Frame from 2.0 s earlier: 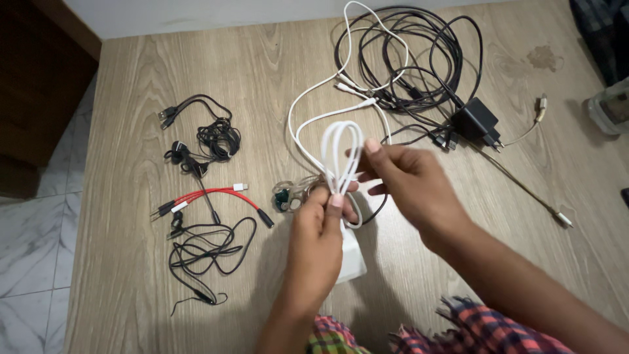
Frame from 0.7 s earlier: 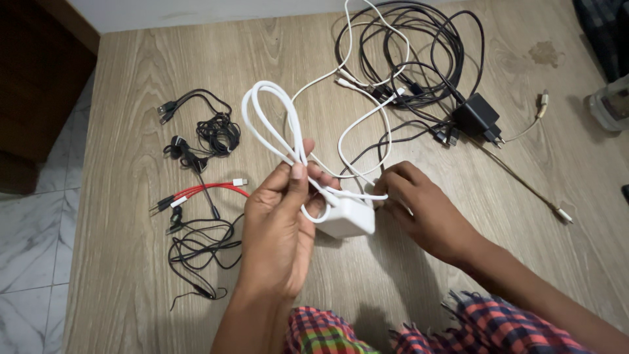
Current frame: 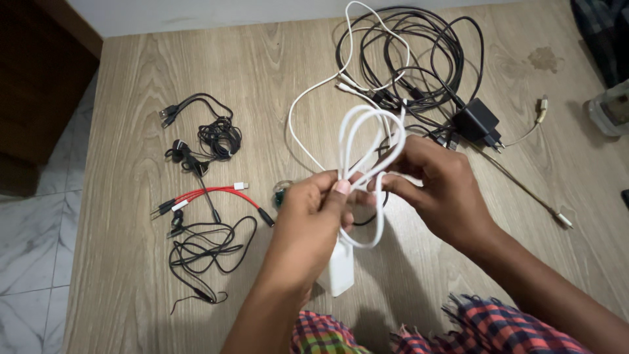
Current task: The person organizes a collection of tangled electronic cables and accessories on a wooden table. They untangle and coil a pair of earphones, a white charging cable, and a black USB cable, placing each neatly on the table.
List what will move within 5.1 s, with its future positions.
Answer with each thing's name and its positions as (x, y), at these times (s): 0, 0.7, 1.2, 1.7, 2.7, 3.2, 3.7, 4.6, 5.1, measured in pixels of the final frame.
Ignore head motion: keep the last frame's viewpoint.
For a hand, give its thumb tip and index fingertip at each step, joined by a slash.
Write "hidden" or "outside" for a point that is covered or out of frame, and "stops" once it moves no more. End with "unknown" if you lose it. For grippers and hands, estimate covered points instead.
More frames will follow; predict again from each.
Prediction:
white charger with cable: (354, 197) (348, 190) (346, 197) (354, 197) (348, 197) (331, 201) (344, 192) (352, 181) (350, 177)
left hand: (348, 185)/(368, 190) (353, 182)/(338, 194) (346, 195)/(348, 203) (346, 200)/(360, 207) (356, 198)/(350, 216) (337, 188)/(339, 209) (353, 192)/(354, 205) (358, 195)/(358, 204) (357, 198)/(351, 221)
right hand: (382, 181)/(384, 165) (365, 193)/(377, 132) (385, 164)/(382, 153) (385, 159)/(372, 156) (383, 153)/(369, 137) (404, 175)/(396, 166) (407, 139)/(400, 135) (379, 133)/(372, 139) (378, 141)/(369, 135)

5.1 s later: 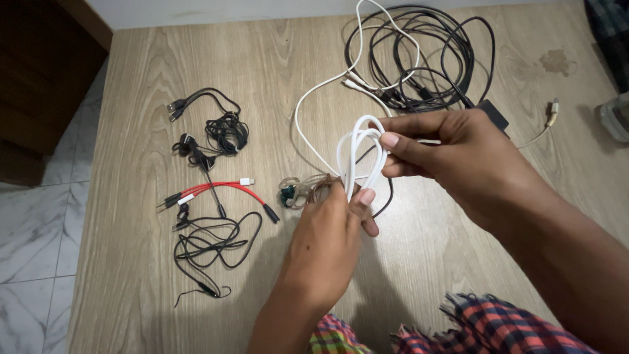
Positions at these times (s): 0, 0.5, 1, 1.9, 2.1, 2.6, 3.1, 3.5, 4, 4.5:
white charger with cable: (359, 175) (354, 180) (348, 182) (315, 184) (302, 187) (297, 201) (316, 215) (318, 206) (321, 199) (319, 199)
left hand: (366, 196)/(359, 219) (367, 193)/(358, 207) (359, 195)/(350, 197) (313, 152)/(330, 177) (286, 147)/(313, 175) (257, 153)/(283, 172) (289, 166)/(310, 176) (299, 162)/(318, 164) (344, 183)/(333, 172) (331, 190)/(328, 195)
right hand: (389, 139)/(379, 133) (383, 147)/(370, 142) (380, 147)/(371, 144) (356, 210)/(336, 222) (355, 217)/(334, 220) (348, 229)/(333, 218) (342, 210)/(337, 225) (335, 210)/(329, 232) (349, 202)/(332, 216) (345, 201)/(332, 218)

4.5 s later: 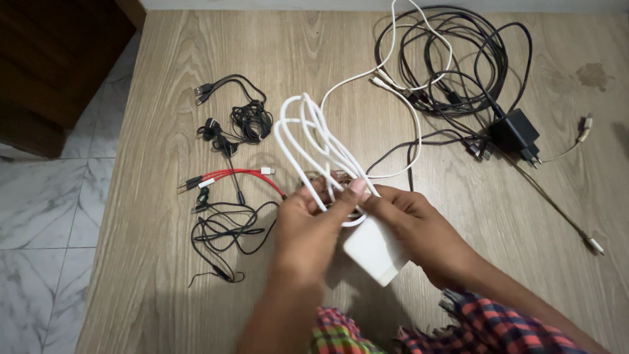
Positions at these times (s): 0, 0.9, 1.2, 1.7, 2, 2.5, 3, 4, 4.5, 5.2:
white charger with cable: (342, 195) (315, 193) (310, 195) (303, 226) (310, 256) (307, 255) (309, 257) (320, 254) (315, 256) (310, 259)
green earphones with brown cord: (334, 183) (334, 183) (349, 184) (340, 178) (334, 170) (322, 143) (321, 148) stops
left hand: (357, 186)/(352, 191) (322, 174)/(324, 177) (323, 179)/(323, 184) (317, 207)/(321, 206) (324, 240)/(326, 240) (324, 243)/(323, 246) (325, 245)/(320, 248) (335, 253)/(305, 245) (335, 250)/(307, 182) (330, 246)/(305, 181)
right hand: (368, 199)/(353, 215) (341, 206)/(337, 222) (351, 217)/(342, 178) (355, 229)/(324, 198) (350, 216)/(323, 191) (334, 183)/(307, 156) (349, 202)/(350, 193) (324, 233)/(325, 234) (322, 234)/(329, 231) (319, 227)/(330, 232)

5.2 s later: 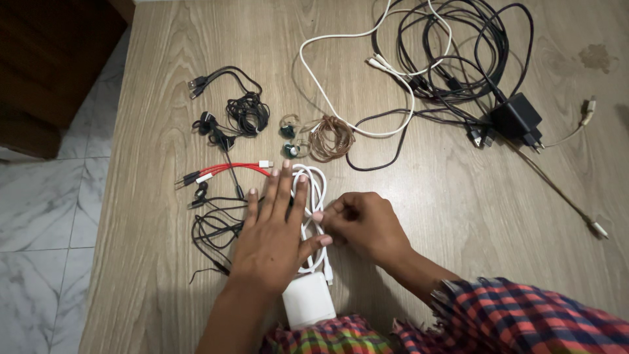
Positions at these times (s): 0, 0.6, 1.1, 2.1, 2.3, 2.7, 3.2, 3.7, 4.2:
white charger with cable: (311, 251) (314, 270) (313, 261) (302, 224) stops
short black USB cable: (405, 127) (405, 127) (406, 145) (429, 169) (429, 189) (433, 216) (456, 178) (411, 172) (406, 153)
left hand: (330, 238)/(303, 172) (347, 224)/(319, 166) (356, 223)/(333, 175) (368, 183)/(378, 177) (381, 184)/(387, 180) (407, 193)/(410, 184) (368, 204)/(376, 195) (401, 192)/(401, 185) (359, 178)/(363, 169)
right hand: (319, 219)/(330, 223) (374, 179)/(382, 192) (398, 180)/(397, 172) (503, 142)/(487, 148) (465, 179)/(454, 136) (430, 197)/(423, 186) (534, 125)/(538, 116) (460, 171)/(468, 171) (454, 168)/(435, 193)

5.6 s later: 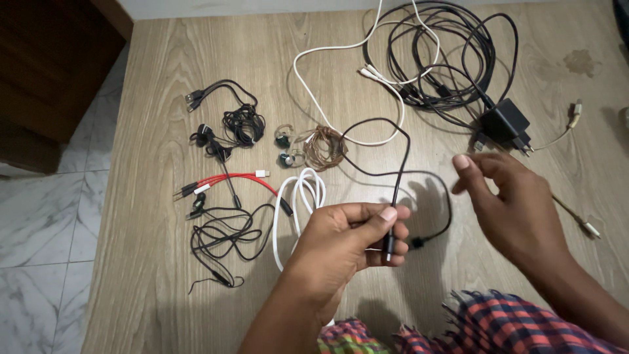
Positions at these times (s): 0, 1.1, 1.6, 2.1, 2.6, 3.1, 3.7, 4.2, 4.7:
short black USB cable: (399, 173) (389, 190) (397, 193) (404, 197) (362, 223) (345, 216) (386, 216) (386, 225) (390, 223)
left hand: (390, 213)/(405, 218) (391, 223)/(405, 223) (385, 211)/(407, 218) (393, 212)/(417, 218) (344, 167)/(370, 147) (324, 159)/(332, 149) (375, 204)/(388, 198) (368, 213)/(403, 231) (355, 206)/(391, 205)
right hand: (463, 161)/(456, 175) (418, 198)/(413, 190) (419, 189)/(416, 168) (420, 185)/(421, 169) (392, 223)/(387, 200) (366, 256)/(356, 237) (394, 225)/(396, 207) (410, 205)/(403, 200) (400, 180)/(383, 190)

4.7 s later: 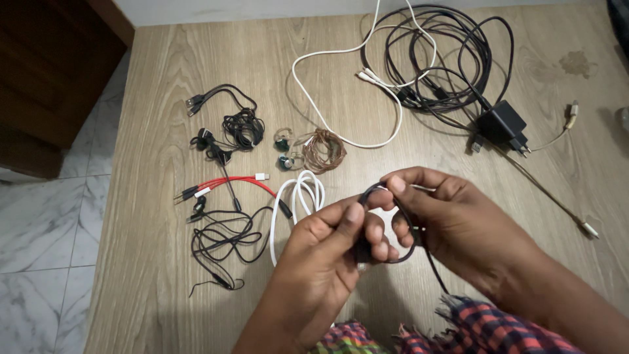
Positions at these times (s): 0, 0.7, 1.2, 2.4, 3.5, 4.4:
short black USB cable: (388, 224) (375, 221) (342, 207) (366, 215) (350, 200) (355, 196)
left hand: (353, 208)/(389, 206) (357, 192)/(374, 171) (349, 201)/(354, 176) (364, 202)/(388, 173) (365, 209)/(367, 180) (369, 184)/(367, 169)
right hand: (398, 181)/(381, 192) (379, 216)/(369, 215) (350, 251)/(364, 274) (376, 243)/(362, 242) (379, 239)/(367, 248) (387, 215)/(383, 197)

